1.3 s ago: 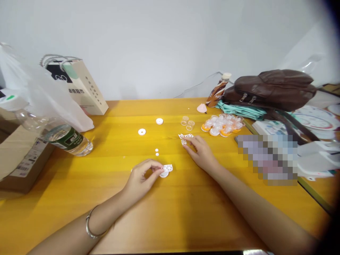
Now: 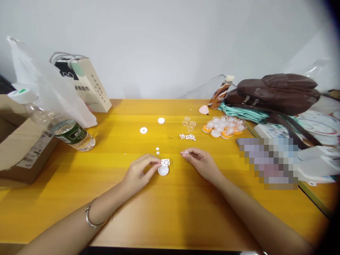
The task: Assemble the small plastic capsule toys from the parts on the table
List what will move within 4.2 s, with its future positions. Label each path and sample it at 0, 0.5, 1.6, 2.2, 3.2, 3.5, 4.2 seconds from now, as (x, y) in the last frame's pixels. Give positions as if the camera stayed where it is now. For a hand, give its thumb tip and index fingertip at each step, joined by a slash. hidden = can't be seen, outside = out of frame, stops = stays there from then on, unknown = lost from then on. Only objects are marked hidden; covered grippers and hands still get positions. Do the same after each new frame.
white cartoon figure cutout: (165, 162) (166, 164) (168, 170) (169, 171) (171, 165) (167, 168) (164, 167)
white cartoon figure cutout: (185, 152) (182, 157) (171, 168) (171, 169) (171, 164) (167, 168) hidden
left hand: (158, 165)/(161, 164) (159, 168)/(163, 165) (161, 175)/(167, 174) (162, 175)/(168, 173) (165, 175)/(166, 165) stops
right hand: (183, 153)/(183, 155) (182, 155)/(181, 153) (172, 171)/(169, 166) (172, 171)/(169, 166) (173, 167)/(168, 161) (170, 169)/(167, 169) (166, 169)/(163, 172)

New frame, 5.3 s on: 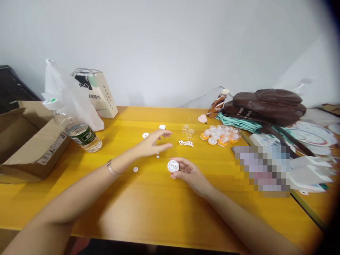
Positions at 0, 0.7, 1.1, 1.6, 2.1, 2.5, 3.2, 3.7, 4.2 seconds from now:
white cartoon figure cutout: (173, 164) (172, 164) (169, 164) (165, 167) stops
white and orange round toy base: (173, 166) (172, 166) (171, 168) (169, 172) (169, 172) (168, 174) (170, 174) (170, 174) (168, 178)
clear plastic capsule cover: (185, 129) (176, 132) (162, 159) (160, 164) (164, 167) (166, 166) (166, 167) (163, 173) (166, 169)
left hand: (170, 146)/(173, 135) (176, 130)/(174, 126) (158, 158)/(155, 151) (163, 171)/(163, 161) (164, 172)/(167, 163) (163, 167)/(168, 161) (166, 169)/(167, 162) (169, 175)/(154, 174) (163, 169)/(170, 161)
right hand: (172, 174)/(170, 161) (171, 175)/(172, 162) (170, 174)/(169, 164) (168, 177)/(164, 165) (168, 177)/(163, 168) (169, 175)/(165, 172) (165, 179)/(173, 172) (170, 179)/(169, 175) (171, 174)/(167, 173)

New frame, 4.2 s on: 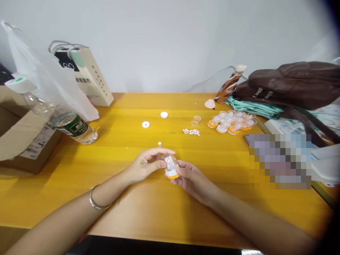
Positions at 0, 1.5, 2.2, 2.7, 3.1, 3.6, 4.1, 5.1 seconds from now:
white cartoon figure cutout: (169, 161) (169, 158) (169, 160) (170, 155) (170, 154) (170, 156) (171, 160) (174, 152)
white and orange round toy base: (172, 173) (173, 168) (171, 171) (173, 165) (174, 163) (174, 166) (173, 173) (178, 160)
clear plastic capsule cover: (169, 162) (169, 159) (169, 159) (170, 154) (170, 153) (170, 155) (171, 159) (174, 151)
left hand: (167, 162)/(174, 153) (168, 159)/(172, 151) (164, 156)/(174, 149) (171, 165)/(178, 156) (174, 166)/(176, 158) (174, 166)/(178, 160) (169, 170)/(181, 165) (170, 163)/(174, 146)
right hand: (176, 169)/(171, 167) (174, 169)/(173, 166) (178, 168)/(169, 165) (178, 164)/(172, 160) (176, 167)/(170, 162) (178, 165)/(168, 165) (180, 170)/(167, 171) (178, 163)/(180, 156)

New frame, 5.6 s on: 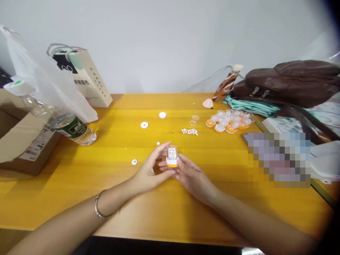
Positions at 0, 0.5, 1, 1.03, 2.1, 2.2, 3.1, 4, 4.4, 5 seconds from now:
white cartoon figure cutout: (172, 152) (165, 163) (165, 163) (165, 163) (164, 162) (164, 162) (166, 161) stops
white and orange round toy base: (172, 163) (167, 171) (166, 172) (166, 172) (173, 166) (171, 167) (174, 165) (171, 172) (170, 168) (170, 169)
clear plastic capsule cover: (172, 152) (165, 162) (165, 162) (165, 162) (163, 162) (162, 163) (165, 161) (163, 165) (166, 157) (167, 159)
left hand: (172, 171)/(169, 143) (171, 173)/(171, 151) (170, 177)/(173, 153) (170, 177)/(174, 153) (168, 165)/(160, 163) (167, 162)/(154, 168) (169, 165)/(162, 163) (169, 167)/(166, 164) (165, 163)/(172, 148) (164, 162)/(171, 153)
right hand: (177, 160)/(169, 156) (169, 171)/(161, 161) (169, 173)/(161, 163) (169, 172)/(162, 162) (170, 173)/(166, 159) (171, 173)/(167, 161) (172, 170)/(172, 162) (169, 177)/(174, 169) (171, 171)/(172, 167) (171, 172)/(173, 168)

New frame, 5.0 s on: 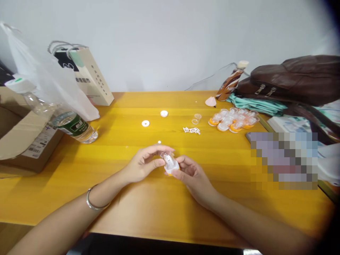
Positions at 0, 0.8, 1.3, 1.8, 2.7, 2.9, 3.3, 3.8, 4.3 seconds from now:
left hand: (165, 161)/(172, 152) (171, 164)/(169, 153) (164, 156)/(174, 151) (163, 154)/(168, 140) (166, 161)/(171, 145) (167, 160)/(173, 148) (166, 158)/(171, 145) (168, 159)/(172, 149) (169, 160)/(173, 151)
right hand: (172, 171)/(174, 167) (169, 173)/(175, 167) (175, 169)/(172, 166) (175, 169)/(174, 166) (178, 164)/(172, 161) (178, 161)/(171, 162) (178, 159)/(171, 160) (178, 159)/(171, 162) (178, 158)/(172, 164)

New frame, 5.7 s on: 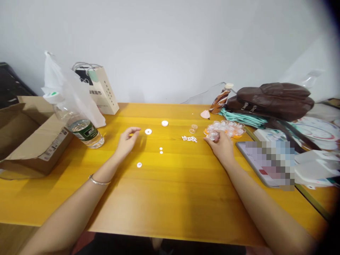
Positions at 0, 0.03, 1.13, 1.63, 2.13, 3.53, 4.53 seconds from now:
small white plastic wheel: (139, 165) (139, 165) (168, 170) (168, 173) (168, 173) (172, 165) (172, 166)
white disc with center hole: (148, 132) (148, 132) (148, 132) (149, 131) (167, 167) (172, 165) (172, 166)
left hand: (138, 132)/(141, 130) (139, 133)/(142, 131) (169, 172)/(169, 172) (150, 133)/(148, 128) (167, 172)/(172, 161) (132, 153)/(131, 153) (170, 165)/(171, 165)
right hand: (205, 137)/(213, 132) (206, 137)/(214, 131) (197, 141)/(204, 145) (193, 145)/(198, 149) (189, 150)/(191, 153) (173, 170)/(171, 165) (172, 171)/(170, 165)

